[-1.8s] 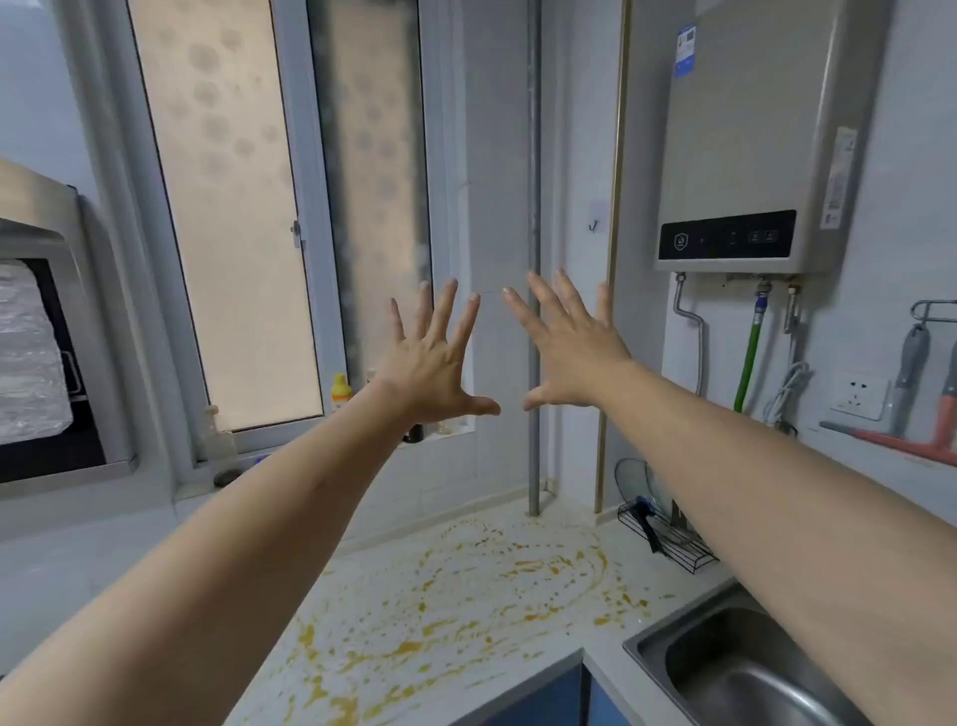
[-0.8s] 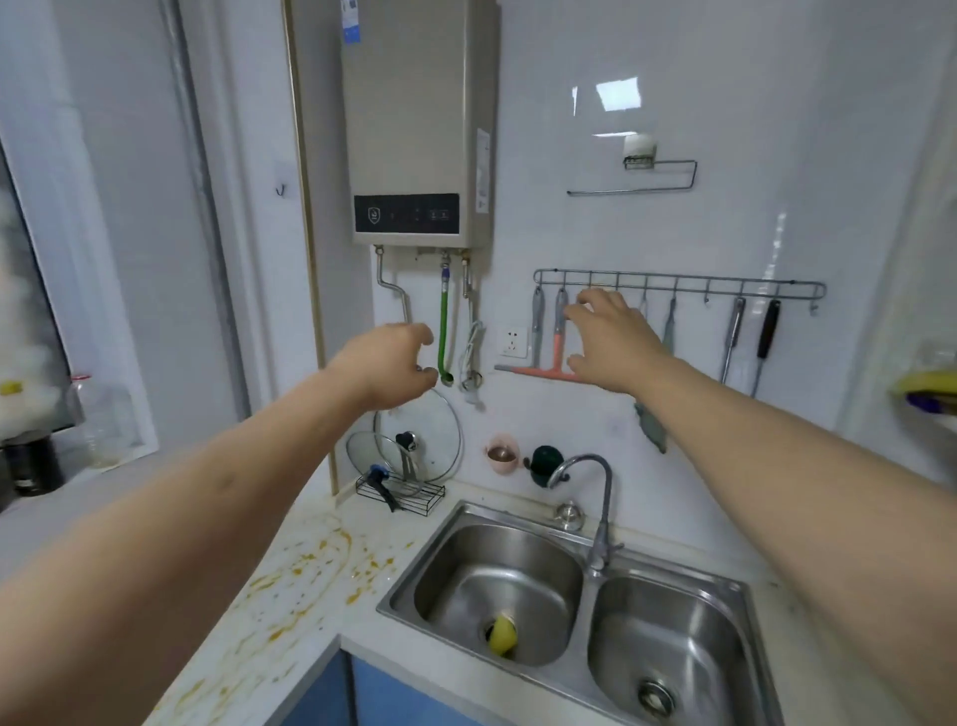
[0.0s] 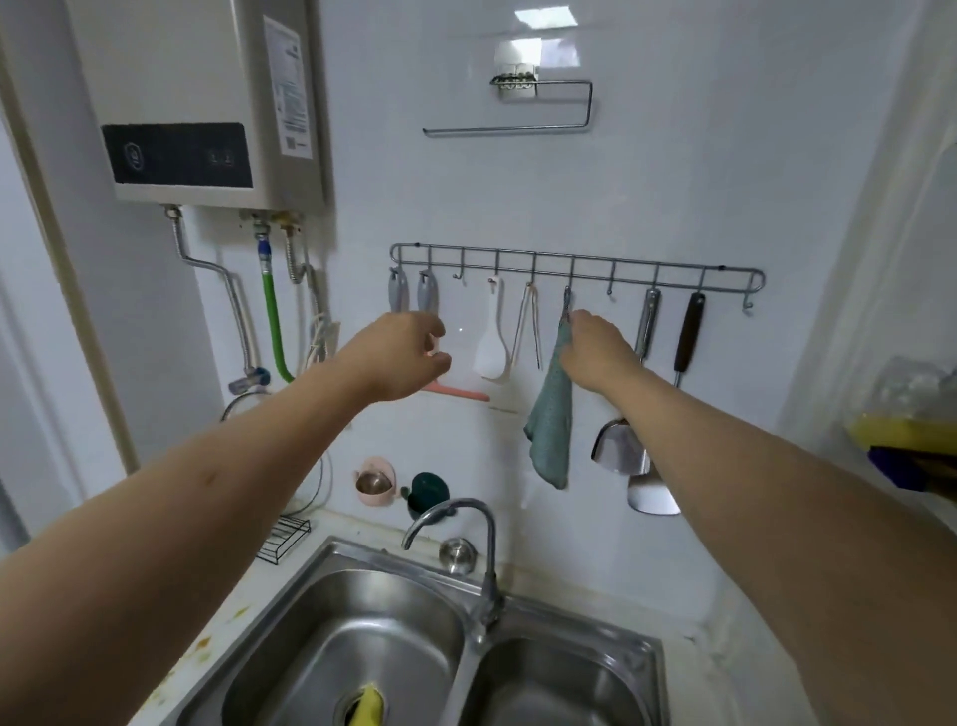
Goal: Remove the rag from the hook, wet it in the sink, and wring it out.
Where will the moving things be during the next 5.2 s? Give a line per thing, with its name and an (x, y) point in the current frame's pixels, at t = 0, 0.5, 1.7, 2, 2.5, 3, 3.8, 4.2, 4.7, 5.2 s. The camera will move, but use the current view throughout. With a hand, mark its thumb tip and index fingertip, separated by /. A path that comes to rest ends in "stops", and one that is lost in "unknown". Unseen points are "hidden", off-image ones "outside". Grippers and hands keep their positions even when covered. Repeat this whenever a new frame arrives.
teal cleaning rag: (552, 412) (552, 407) (562, 389) (504, 409) (360, 461) (270, 494) (254, 486) (303, 576) (366, 614) (397, 619)
left hand: (445, 355)/(438, 330) (479, 351)/(473, 333) (496, 356)/(490, 334) (492, 396)/(489, 375) (328, 396)/(329, 415) (166, 492)/(172, 483) (134, 477)/(152, 480) (285, 515)/(294, 528) (352, 578)/(362, 577) (383, 582)/(389, 584)
right hand: (576, 345)/(575, 335) (566, 329)/(566, 325) (551, 278)/(545, 279) (482, 293)/(478, 302) (380, 428)/(384, 402) (304, 411)/(324, 410) (310, 446)/(318, 451) (279, 539)/(266, 540) (448, 602)/(449, 608) (473, 625)/(490, 599)

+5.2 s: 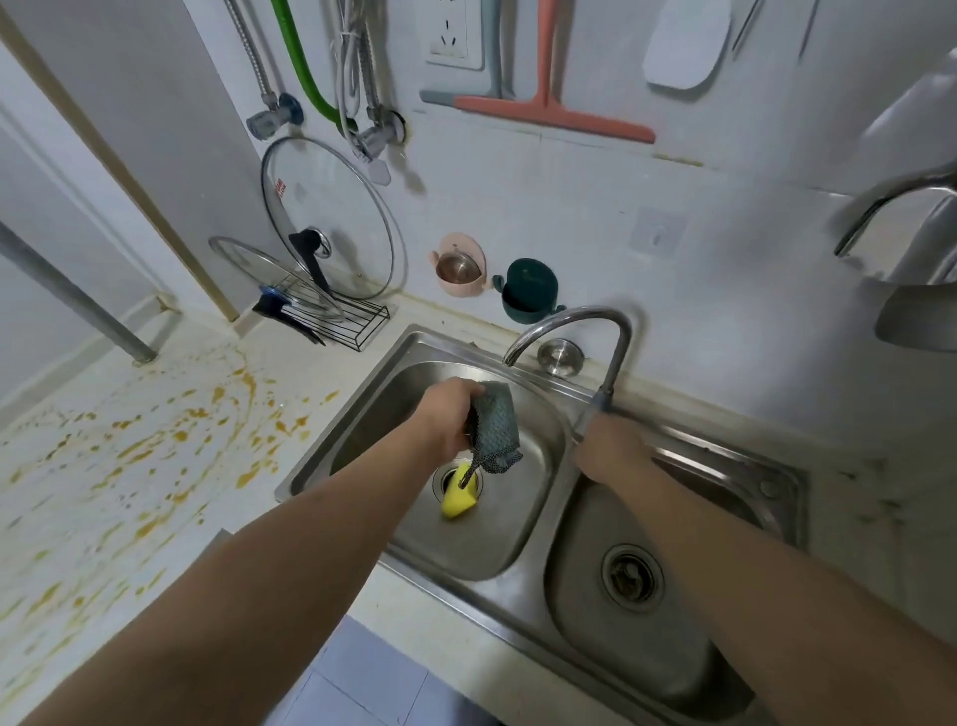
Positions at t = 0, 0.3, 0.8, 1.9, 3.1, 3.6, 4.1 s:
teal cleaning rag: (493, 425) (502, 416) (468, 402) (496, 412) (507, 409) (522, 405) (492, 406)
left hand: (480, 397)/(487, 399) (488, 392)/(497, 390) (438, 405)/(455, 391) (497, 391)/(513, 399) (498, 392)/(505, 398) (514, 389)/(521, 382) (491, 389)/(494, 385)
right hand: (585, 445)/(605, 417) (574, 433)/(585, 430) (487, 390)/(487, 382) (509, 409)/(486, 405) (504, 375)/(498, 378) (574, 425)/(571, 431) (507, 427)/(501, 423)

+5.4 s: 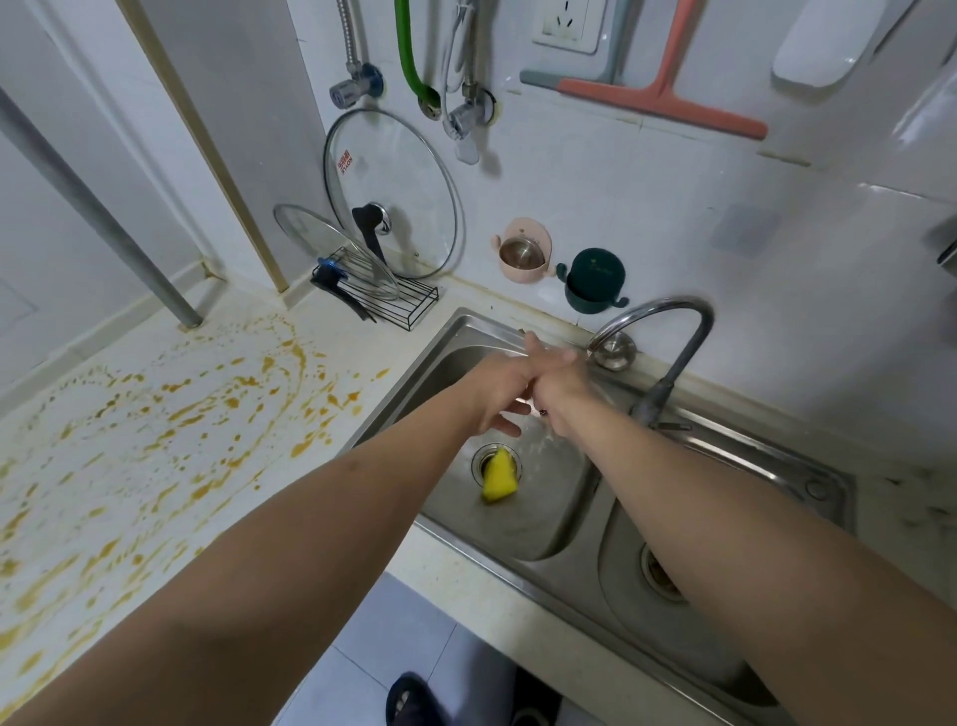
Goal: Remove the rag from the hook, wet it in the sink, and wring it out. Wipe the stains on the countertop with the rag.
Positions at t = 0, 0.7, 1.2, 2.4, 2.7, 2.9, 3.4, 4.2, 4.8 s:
teal cleaning rag: hidden hidden (504, 373) (340, 337) (300, 371) (266, 404) (254, 341) (394, 349) (358, 397)
left hand: (574, 352)/(549, 375) (584, 348)/(556, 359) (531, 308)/(525, 352) (324, 338)/(330, 342) (266, 375)/(272, 371) (234, 375)/(265, 376) (219, 327)/(249, 315) (284, 467)/(272, 478) (318, 471)/(295, 480)
right hand: (536, 344)/(536, 339) (533, 418)/(544, 406) (495, 321)/(483, 340) (340, 308)/(330, 319) (281, 296)/(290, 321) (193, 347)/(232, 359) (237, 329)/(234, 329) (395, 347)/(394, 356) (368, 417)/(358, 399)

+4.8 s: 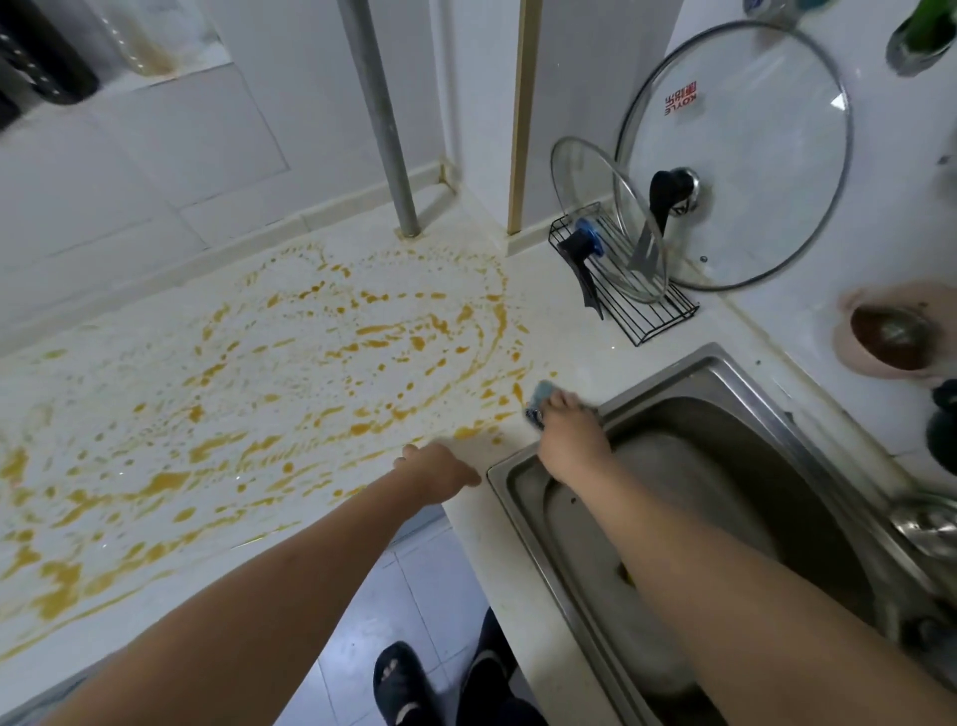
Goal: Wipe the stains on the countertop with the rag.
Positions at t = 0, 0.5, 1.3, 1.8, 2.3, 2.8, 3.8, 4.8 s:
teal cleaning rag: (547, 404) (563, 358) (511, 384) (462, 432) (519, 397) (534, 395) (476, 426) (484, 408)
left hand: (477, 476)/(447, 462) (463, 482)/(439, 471) (440, 489)/(433, 465) (439, 535)/(431, 484) (442, 535)/(435, 475) (439, 539)/(434, 476) (445, 536)/(433, 490) (447, 519)/(434, 484)
right hand: (549, 435)/(545, 404) (564, 365)/(562, 353) (529, 394)/(518, 384) (454, 467)/(441, 426) (508, 431)/(501, 391) (527, 429)/(515, 390) (467, 468)/(454, 426) (471, 444)/(465, 403)

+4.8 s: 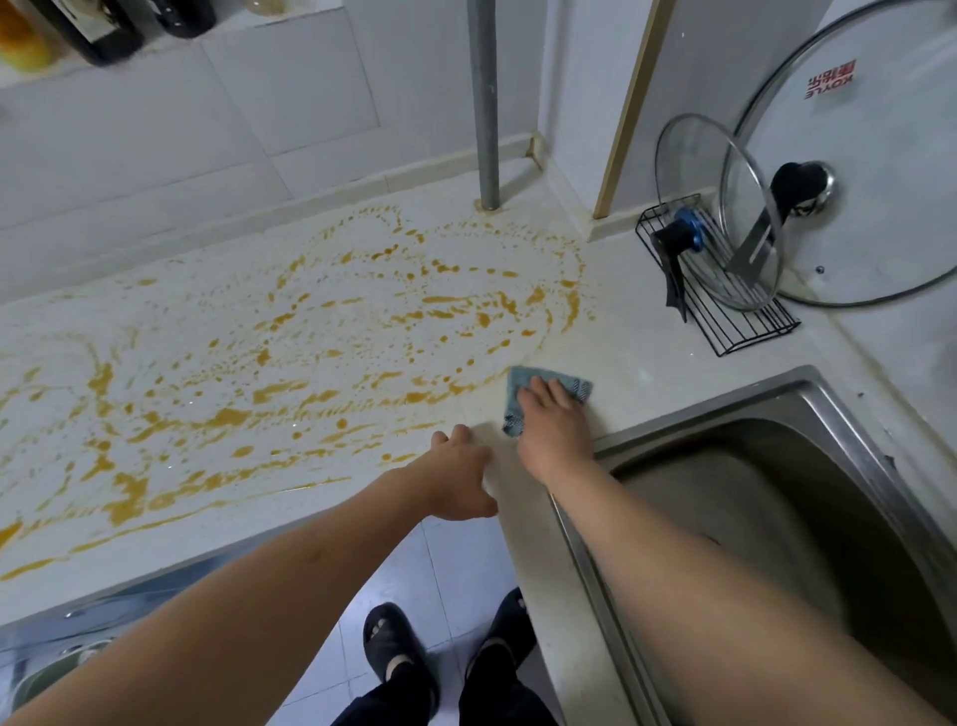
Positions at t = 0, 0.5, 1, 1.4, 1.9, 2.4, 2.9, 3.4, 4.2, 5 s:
teal cleaning rag: (543, 397) (516, 416) (583, 389) (480, 417) (553, 399) (443, 430) (426, 427) (307, 462) (249, 452) (353, 438)
left hand: (492, 504)/(482, 465) (399, 441)/(409, 453) (362, 469)/(372, 478) (338, 499)/(345, 504) (295, 506)/(267, 519) (289, 504)/(259, 507) (210, 535)/(162, 535) (200, 545)/(161, 543) (141, 575)/(121, 585) (107, 591)/(95, 602)
right hand: (525, 431)/(523, 388) (527, 397)/(513, 403) (537, 406)/(556, 370) (457, 462)/(457, 405) (523, 427)/(537, 380) (453, 470)/(441, 413) (410, 465)/(421, 407) (308, 499)/(292, 449) (254, 486)/(256, 430) (352, 474)/(364, 419)

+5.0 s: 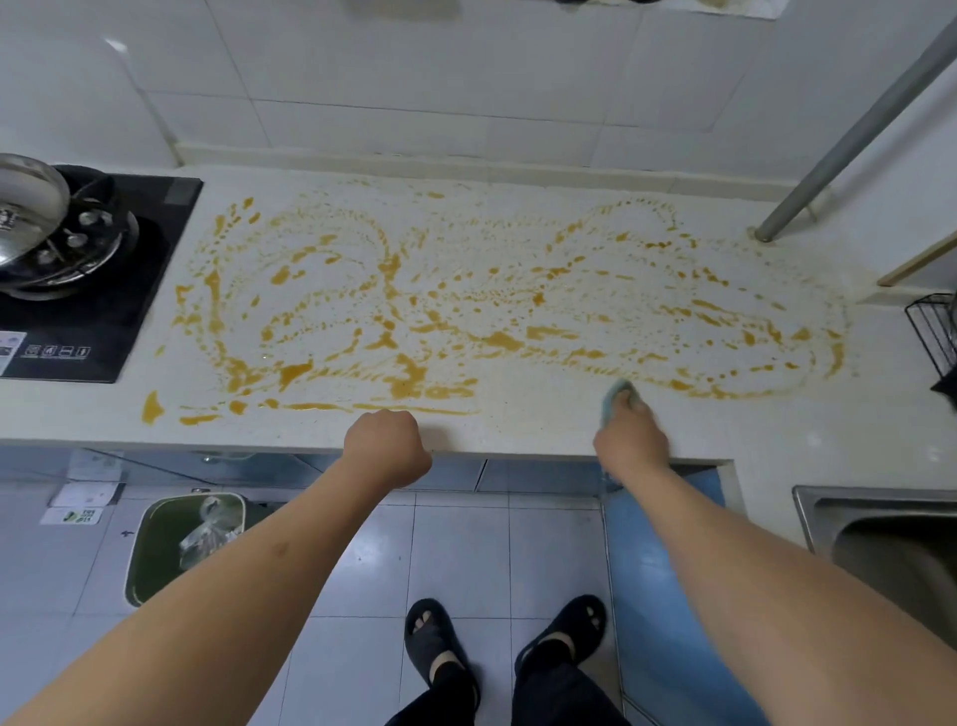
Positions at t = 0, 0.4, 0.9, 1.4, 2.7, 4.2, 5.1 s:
teal cleaning rag: (618, 401) (486, 400) (642, 407) (504, 403) (394, 381) (343, 395) (390, 397)
left hand: (401, 452)/(397, 458) (397, 462)/(395, 459) (466, 448)/(424, 456) (423, 456)/(404, 446) (265, 441)/(239, 451) (241, 466)/(241, 459) (237, 462)/(237, 456)
right hand: (612, 432)/(629, 388) (483, 438)/(493, 382) (629, 437)/(663, 399) (513, 447)/(509, 388) (400, 381)/(392, 352) (354, 421)/(343, 390) (377, 426)/(379, 381)

